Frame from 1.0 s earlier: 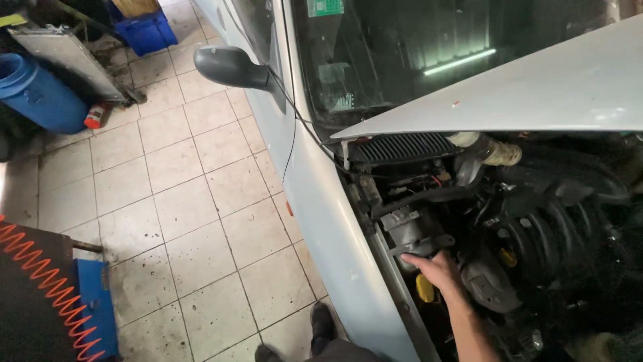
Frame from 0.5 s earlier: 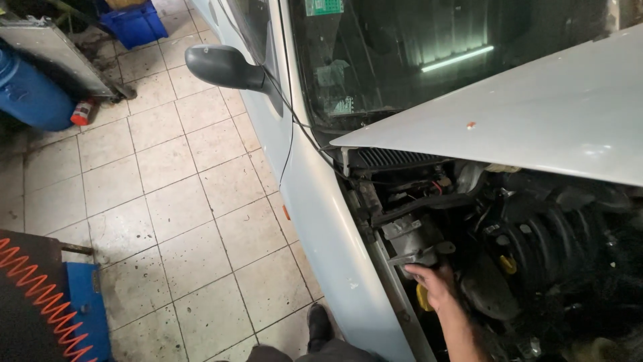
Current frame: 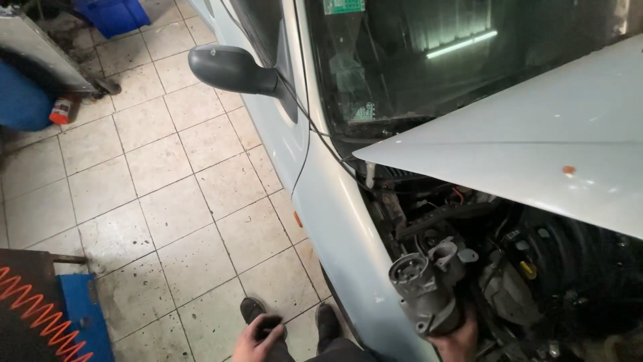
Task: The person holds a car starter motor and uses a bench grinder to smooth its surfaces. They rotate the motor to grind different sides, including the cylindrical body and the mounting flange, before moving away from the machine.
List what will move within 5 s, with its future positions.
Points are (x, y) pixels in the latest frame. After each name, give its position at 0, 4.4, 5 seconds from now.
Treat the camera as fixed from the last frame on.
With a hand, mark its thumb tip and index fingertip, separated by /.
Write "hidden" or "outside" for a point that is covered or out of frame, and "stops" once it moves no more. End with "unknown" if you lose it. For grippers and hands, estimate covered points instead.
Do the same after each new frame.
gray metal starter motor housing: (430, 290) (38, 4) outside
left hand: (280, 329)/(278, 320) outside/(34, 17) outside/(6, 12)
right hand: (462, 296)/(443, 284) outside/(20, 12) outside

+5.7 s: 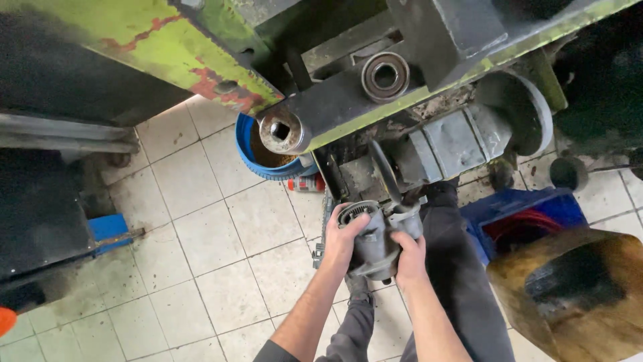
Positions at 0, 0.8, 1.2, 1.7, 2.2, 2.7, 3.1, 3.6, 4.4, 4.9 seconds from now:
gray metal starter motor housing: (376, 239) (376, 239) (366, 246) (369, 253) (374, 249) (369, 244) (363, 244) (371, 243) (371, 239) (359, 253)
left hand: (365, 219)/(356, 207) (356, 212)/(356, 209) (341, 224)/(346, 218) (361, 250)/(345, 227) (353, 243)/(350, 221) (340, 230)/(347, 215) (336, 240)/(339, 221) (351, 244)/(352, 218) (344, 233)/(349, 215) (326, 243)/(337, 222)
right hand: (396, 235)/(400, 223) (390, 231)/(393, 222) (379, 239)/(382, 226) (410, 241)/(393, 229) (420, 227)/(394, 220) (417, 222)/(399, 226) (410, 224)/(394, 226) (417, 228)/(399, 216) (418, 223)/(400, 221) unknown

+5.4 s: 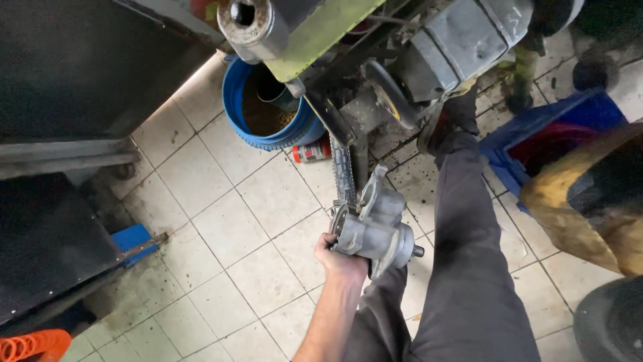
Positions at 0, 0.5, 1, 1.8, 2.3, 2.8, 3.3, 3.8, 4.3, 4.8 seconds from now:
gray metal starter motor housing: (374, 231) (397, 234) (404, 225) (409, 217) (404, 216) (408, 214) (422, 209) (436, 204) (444, 199) (443, 203)
left hand: (333, 233)/(345, 210) (354, 228)/(377, 209) (364, 218)/(394, 202) (365, 190)/(393, 181) (375, 193)/(406, 184) (371, 194)/(401, 183) (369, 195)/(387, 191) (385, 194)/(403, 193) (389, 187)/(409, 195) (389, 184)/(409, 198)
right hand: (212, 356)/(235, 269) (439, 214)/(434, 202) (429, 207)/(414, 199) (434, 205)/(427, 201) (430, 199)/(428, 186) (436, 196)/(426, 191) (454, 191)/(435, 193) (471, 185)/(456, 191) (481, 185)/(461, 186) (483, 187)/(459, 184)

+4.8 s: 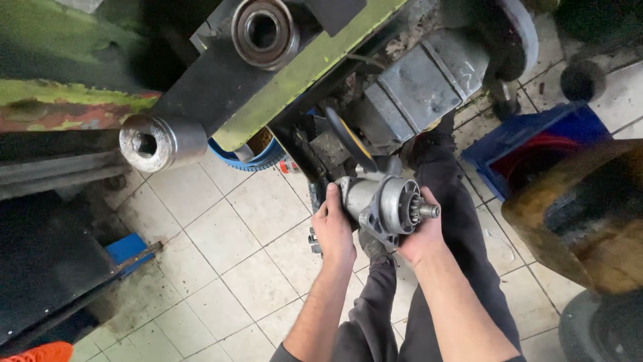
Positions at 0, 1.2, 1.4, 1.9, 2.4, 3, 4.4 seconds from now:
gray metal starter motor housing: (382, 203) (391, 191) stops
left hand: (329, 187)/(351, 199) (341, 188)/(354, 197) (344, 187)/(357, 197) (374, 201)/(360, 194) (387, 213)/(336, 172) (389, 206)/(357, 183) (391, 199)/(364, 177)
right hand: (420, 186)/(398, 184) (450, 178)/(409, 163) (453, 179)/(413, 164) (435, 174)/(405, 167) (439, 179)/(405, 171) (439, 176)/(406, 169) (429, 177)/(407, 174)

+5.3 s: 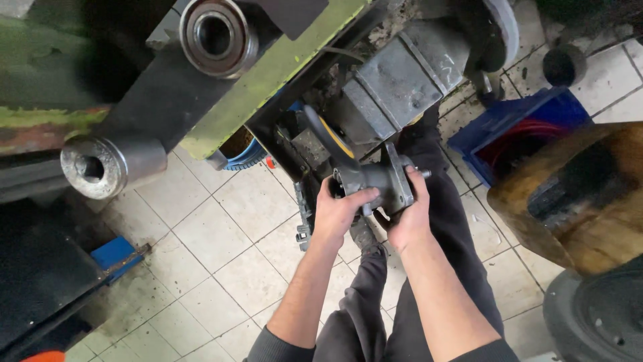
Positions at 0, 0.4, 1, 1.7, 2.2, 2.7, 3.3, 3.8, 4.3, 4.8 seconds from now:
gray metal starter motor housing: (375, 186) (372, 186) (370, 190) (368, 193) (365, 193) (361, 192) (358, 193) (362, 188) (349, 188) (347, 193)
left hand: (374, 193)/(350, 175) (375, 199)/(341, 171) (373, 193)/(334, 176) (369, 186)/(331, 178) (374, 197)/(328, 180) (374, 196)/(323, 187) (371, 194)/(321, 186) (356, 193)/(328, 172) (351, 190)/(319, 150) (336, 188)/(318, 161)
right hand: (413, 170)/(392, 171) (412, 166)/(384, 168) (410, 170)/(379, 174) (408, 171)/(376, 177) (402, 166)/(368, 172) (398, 168)/(361, 173) (396, 163)/(359, 168) (398, 163)/(366, 163) (392, 173)/(363, 175) (396, 159)/(370, 159)

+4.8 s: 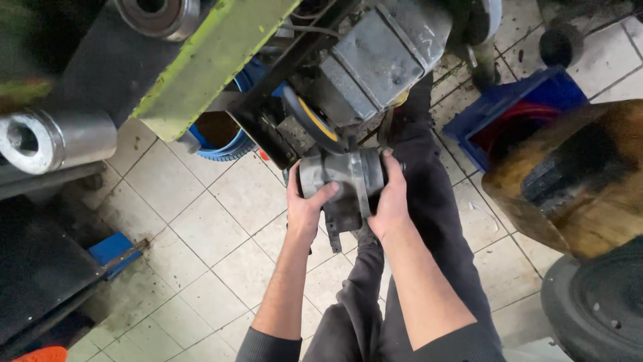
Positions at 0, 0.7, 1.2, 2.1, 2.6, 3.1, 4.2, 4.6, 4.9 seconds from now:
gray metal starter motor housing: (342, 187) (343, 187) (345, 184) (359, 186) (361, 185) (359, 182) (358, 186) (363, 192) (365, 191)
left hand: (329, 183)/(311, 156) (289, 165)/(312, 156) (290, 157)/(303, 157) (286, 163)/(320, 155) (343, 181)/(327, 152) (356, 186)/(329, 159) (358, 197)/(331, 157) (353, 222)/(328, 161) (356, 222)/(326, 160)
right hand: (389, 150)/(363, 151) (400, 146)/(375, 140) (400, 147)/(376, 148) (411, 154)/(378, 148) (418, 155)/(383, 146) (411, 157)/(374, 153) (404, 156)/(378, 156) (418, 175)/(392, 159) (421, 180)/(398, 160)

